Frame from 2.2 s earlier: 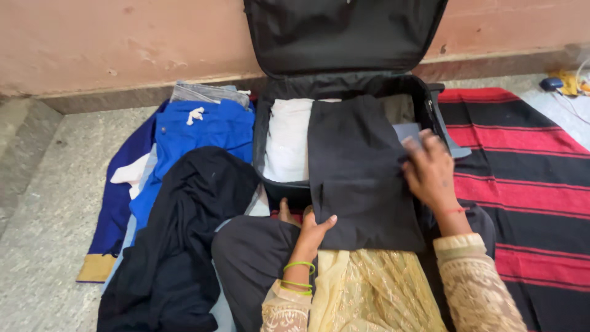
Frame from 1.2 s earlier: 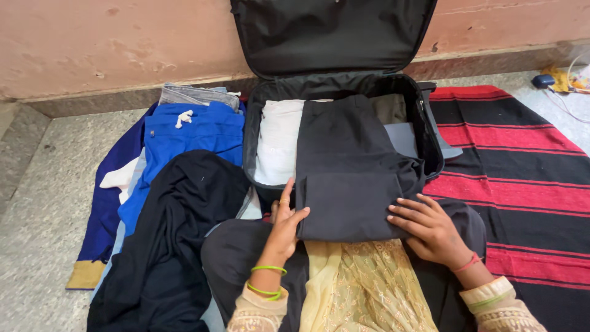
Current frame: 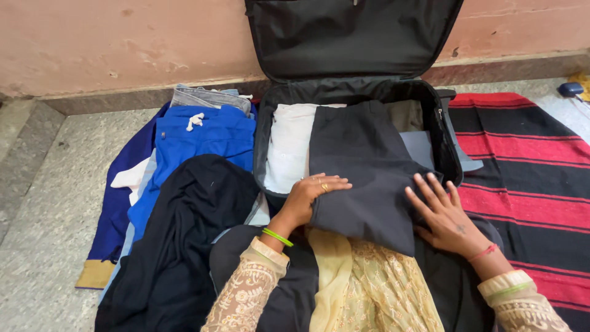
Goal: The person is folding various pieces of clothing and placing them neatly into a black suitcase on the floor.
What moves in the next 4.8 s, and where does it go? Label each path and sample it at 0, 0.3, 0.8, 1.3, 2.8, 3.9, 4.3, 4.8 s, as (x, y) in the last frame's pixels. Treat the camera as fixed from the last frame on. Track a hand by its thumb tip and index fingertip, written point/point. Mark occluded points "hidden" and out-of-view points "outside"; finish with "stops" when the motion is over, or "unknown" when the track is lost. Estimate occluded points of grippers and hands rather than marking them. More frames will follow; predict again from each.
dark charcoal trousers: (364, 173) (366, 172) (374, 179) (365, 153) (359, 146) (341, 201) (342, 201) (363, 160)
left hand: (328, 200)/(348, 186) (340, 200)/(351, 181) (319, 210)/(342, 200) (320, 165)/(316, 159) (313, 151)/(299, 138) (282, 222)/(304, 199) (300, 218)/(311, 203) (305, 163)/(322, 159)
right hand: (416, 230)/(405, 188) (406, 226)/(395, 197) (445, 228)/(412, 215) (422, 167)/(418, 161) (366, 179)/(354, 152) (376, 152)/(390, 151) (381, 152)/(387, 162) (421, 126)/(424, 104)

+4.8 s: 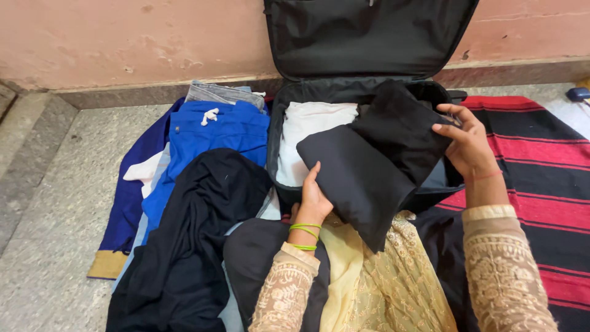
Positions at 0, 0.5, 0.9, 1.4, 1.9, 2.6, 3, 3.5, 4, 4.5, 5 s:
dark charcoal trousers: (376, 161) (355, 175) (356, 183) (354, 190) (383, 185) (390, 209) (373, 191) (368, 211) (373, 161) (390, 124) (387, 126)
left hand: (318, 162)/(335, 159) (310, 163)/(335, 161) (334, 177)/(334, 168) (333, 175)/(337, 165) (432, 228)/(424, 182) (357, 159)/(342, 145) (316, 173)/(316, 173) (311, 199)/(308, 194) (326, 147)/(315, 139) (355, 115)/(343, 110) (350, 121)/(343, 114)
right hand: (436, 130)/(440, 109) (366, 221)/(351, 188) (369, 240)/(356, 215) (370, 179)/(367, 154) (405, 193)/(383, 181) (407, 184)/(377, 181) (450, 180)/(413, 174) (429, 207)/(429, 190) (434, 146)/(417, 146) (433, 108)/(430, 108) (430, 115)/(441, 99)

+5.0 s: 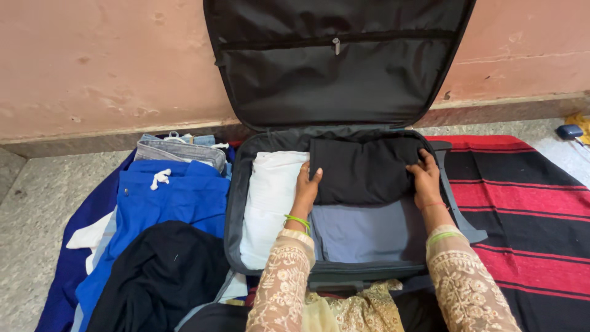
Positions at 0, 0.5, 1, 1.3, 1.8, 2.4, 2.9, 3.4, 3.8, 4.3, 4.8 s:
left hand: (321, 169)/(314, 160) (336, 195)/(307, 161) (325, 204)/(308, 190) (315, 198)/(308, 191) (329, 197)/(325, 172) (361, 225)/(359, 190) (356, 200)/(355, 177) (351, 184)/(347, 164) (355, 193)/(346, 171) (362, 209)/(354, 180) (352, 234)/(353, 218)
right hand: (407, 163)/(418, 143) (397, 183)/(413, 165) (407, 195)/(417, 183) (413, 196)/(420, 188) (399, 175)/(402, 153) (371, 170)/(392, 145) (373, 171)/(389, 146) (362, 181)/(369, 158) (364, 186)/(370, 161) (356, 199)/(361, 176) (381, 204)/(389, 207)

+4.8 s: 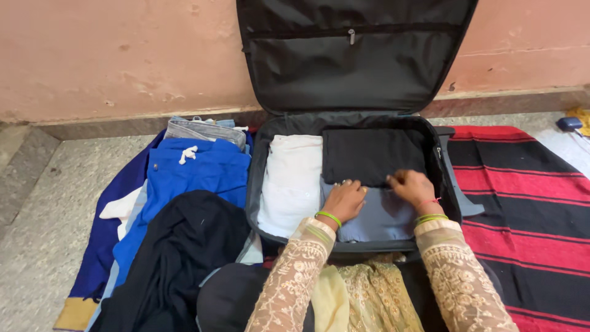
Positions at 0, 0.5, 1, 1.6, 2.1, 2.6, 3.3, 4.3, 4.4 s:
black T-shirt: (175, 260) (175, 260) (175, 260) (175, 260) (175, 260) (175, 260) (161, 304) (304, 210) (316, 203)
left hand: (361, 206)/(363, 192) (360, 230)/(358, 222) (361, 205)/(370, 183) (350, 227)/(350, 203) (338, 200)/(338, 193) (212, 191)/(188, 172) (278, 180)/(273, 169) (273, 156)/(269, 152) (285, 151)/(280, 149)
right hand: (388, 180)/(396, 183) (382, 208)/(392, 215) (395, 169)/(404, 154) (440, 158)/(441, 155) (363, 190)/(377, 166) (336, 214)/(340, 205) (315, 219)/(321, 182) (450, 149)/(456, 151) (464, 153)/(470, 152)

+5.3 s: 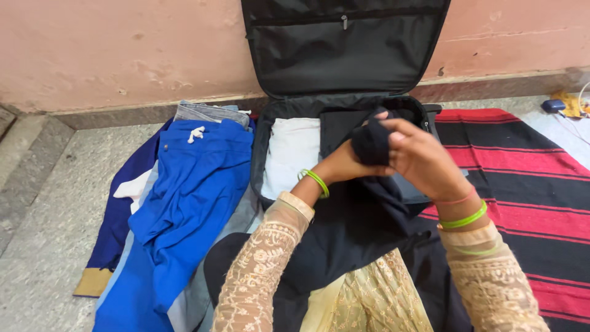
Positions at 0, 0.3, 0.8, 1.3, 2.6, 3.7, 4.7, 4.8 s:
black T-shirt: (355, 212) (349, 191) (355, 168) (352, 176) (347, 167) (347, 203) (339, 213) (339, 213)
left hand: (381, 160)/(381, 119) (344, 137)/(358, 129) (255, 138)/(264, 132) (217, 100)/(223, 91) (301, 196)/(300, 202) (221, 230)/(218, 208) (426, 281)/(423, 272) (423, 280)/(423, 275)
right hand: (404, 131)/(384, 124) (401, 135)/(386, 121) (486, 151)/(476, 131) (518, 122)/(532, 107) (386, 217)/(387, 214) (468, 253)/(476, 223) (418, 246)/(404, 218) (427, 201)/(421, 185)

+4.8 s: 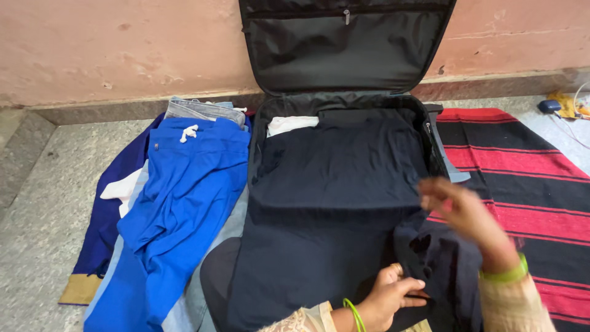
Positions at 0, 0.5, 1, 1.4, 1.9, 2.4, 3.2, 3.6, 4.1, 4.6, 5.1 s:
black T-shirt: (336, 214) (340, 215) (344, 220) (331, 221) (321, 226) (341, 230) (350, 214) (340, 232) (326, 231) (324, 233) (321, 234)
left hand: (422, 283)/(421, 278) (440, 303)/(443, 302) (436, 311)/(438, 311) (421, 314)/(422, 313) (402, 301)/(401, 303) (360, 172)/(356, 165) (359, 114)/(352, 106) (357, 175)/(354, 178) (390, 262)/(386, 255) (382, 276)/(380, 268) (366, 211)/(361, 182)
right hand: (427, 203)/(420, 187) (418, 147)/(420, 135) (436, 118)/(438, 114) (371, 110)/(369, 107) (392, 162)/(391, 165) (409, 240)/(418, 235) (411, 261)/(414, 247) (421, 259)/(422, 252) (408, 322)/(402, 296) outside/(436, 329) outside

